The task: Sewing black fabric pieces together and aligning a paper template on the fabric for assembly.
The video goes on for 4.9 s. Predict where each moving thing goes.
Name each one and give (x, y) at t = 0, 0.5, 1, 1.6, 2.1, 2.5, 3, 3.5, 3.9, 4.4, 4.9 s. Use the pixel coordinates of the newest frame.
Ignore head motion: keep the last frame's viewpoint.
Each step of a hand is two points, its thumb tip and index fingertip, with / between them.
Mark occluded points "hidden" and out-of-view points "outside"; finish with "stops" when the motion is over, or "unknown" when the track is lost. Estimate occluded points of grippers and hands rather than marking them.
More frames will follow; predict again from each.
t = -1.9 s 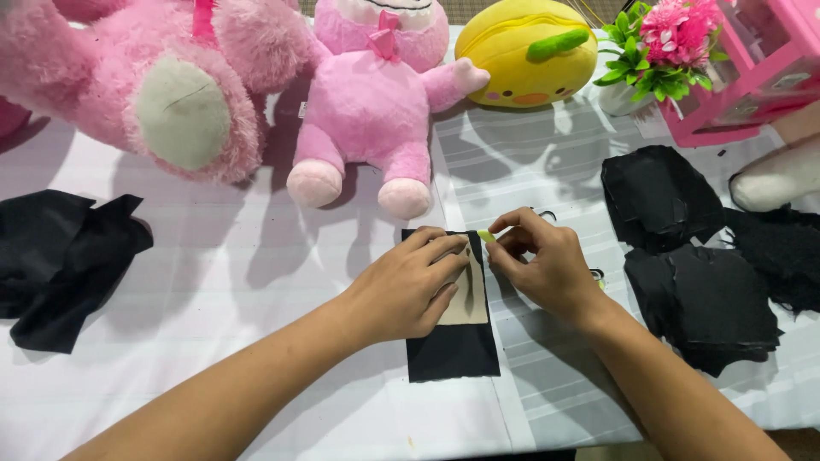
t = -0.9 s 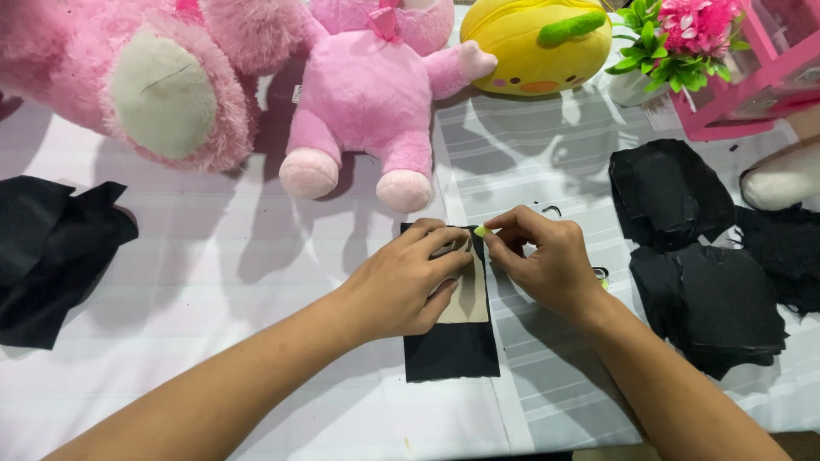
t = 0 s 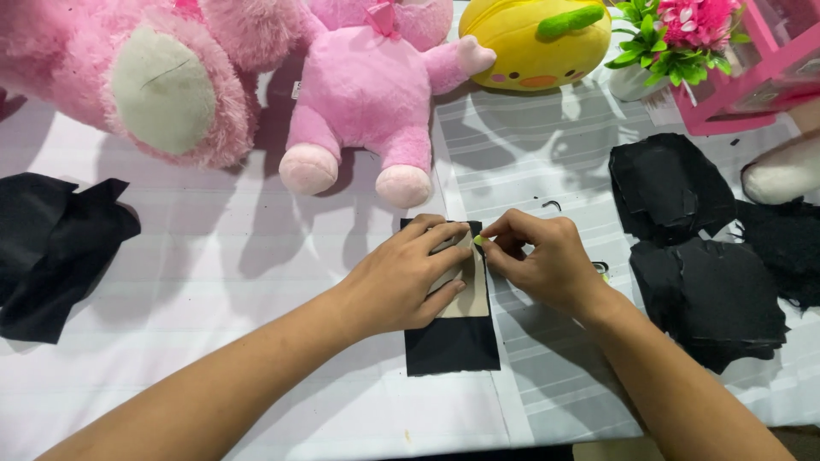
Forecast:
small yellow-green tailor's chalk: (479, 239) (482, 247) (484, 248) (480, 244) (487, 257) (491, 255) (479, 239) (478, 224) (475, 219) (478, 231) (474, 223)
right hand: (484, 243)/(488, 237) (485, 248)/(489, 244) (489, 249)/(490, 245) (483, 247)/(487, 243) (491, 256)/(493, 252) (493, 254)/(494, 250) (484, 240)/(486, 236) (483, 226)/(486, 225) (482, 223)/(484, 221) stops

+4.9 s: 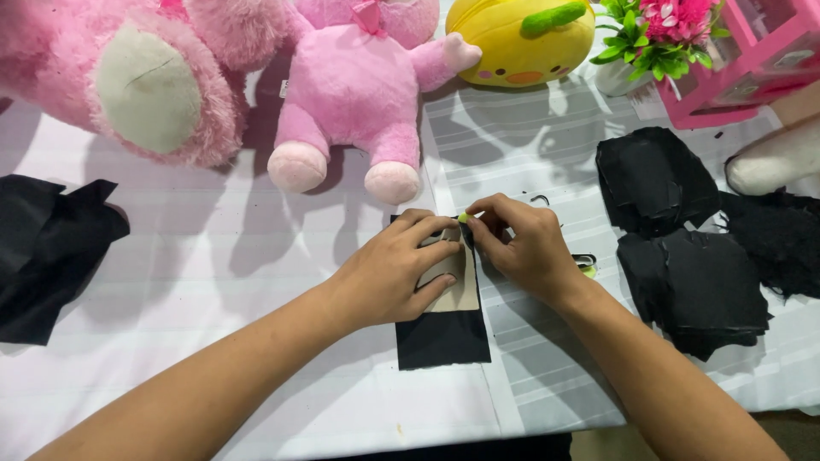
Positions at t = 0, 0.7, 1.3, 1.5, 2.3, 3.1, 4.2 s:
small yellow-green tailor's chalk: (463, 218) (466, 225) (476, 246) (472, 246) (506, 210) hidden hidden
left hand: (451, 277)/(458, 251) (451, 277)/(461, 250) (450, 277)/(463, 254) (452, 277)/(464, 255) (450, 277)/(459, 258) (426, 287)/(455, 277) (392, 300)/(448, 303)
right hand: (471, 219)/(469, 215) (470, 227)/(470, 223) (479, 243)/(478, 240) (477, 243)/(476, 240) (517, 209)/(506, 204) (484, 273)/(474, 280) (438, 317)/(428, 319)

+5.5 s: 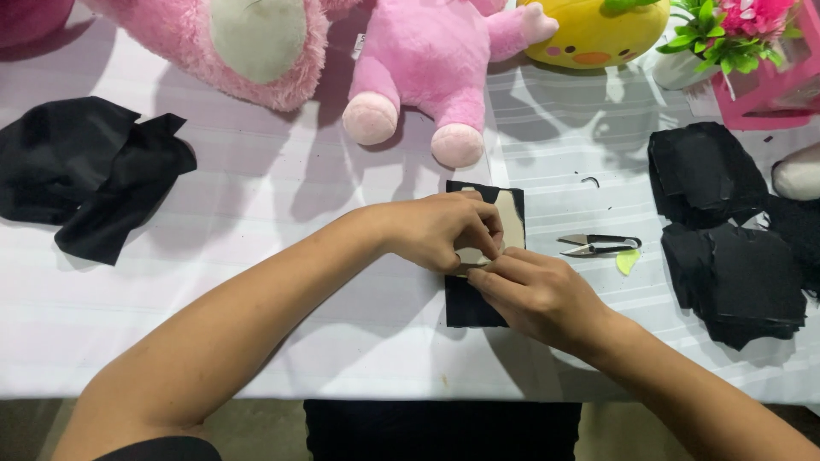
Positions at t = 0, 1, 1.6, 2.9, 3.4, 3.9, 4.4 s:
right hand: (481, 281)/(473, 280) (494, 284)/(489, 283) (507, 283)/(500, 284) (541, 277)/(543, 288) (547, 277)/(551, 289) (542, 277)/(544, 288) (540, 281)/(544, 289)

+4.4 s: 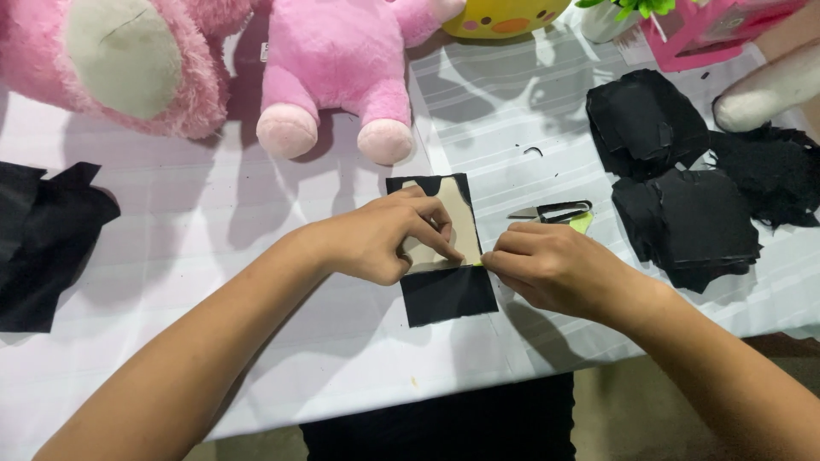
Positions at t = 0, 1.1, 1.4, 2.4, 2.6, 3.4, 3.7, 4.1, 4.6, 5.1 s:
small yellow-green tailor's chalk: (478, 262) (484, 165) (447, 182) (450, 180) (450, 179) (426, 174) (420, 177) stops
left hand: (395, 266)/(456, 262) (405, 270)/(456, 263) (409, 273)/(449, 266) (406, 236)/(425, 215) (410, 236)/(423, 213) (419, 235)/(420, 206) stops
right hand: (492, 265)/(496, 273) (494, 168)/(492, 165) (457, 179)/(461, 173) (459, 178)/(459, 176) (459, 178)/(458, 175) (431, 175)/(429, 165) (427, 175)/(428, 172) (426, 182)/(426, 181) stops

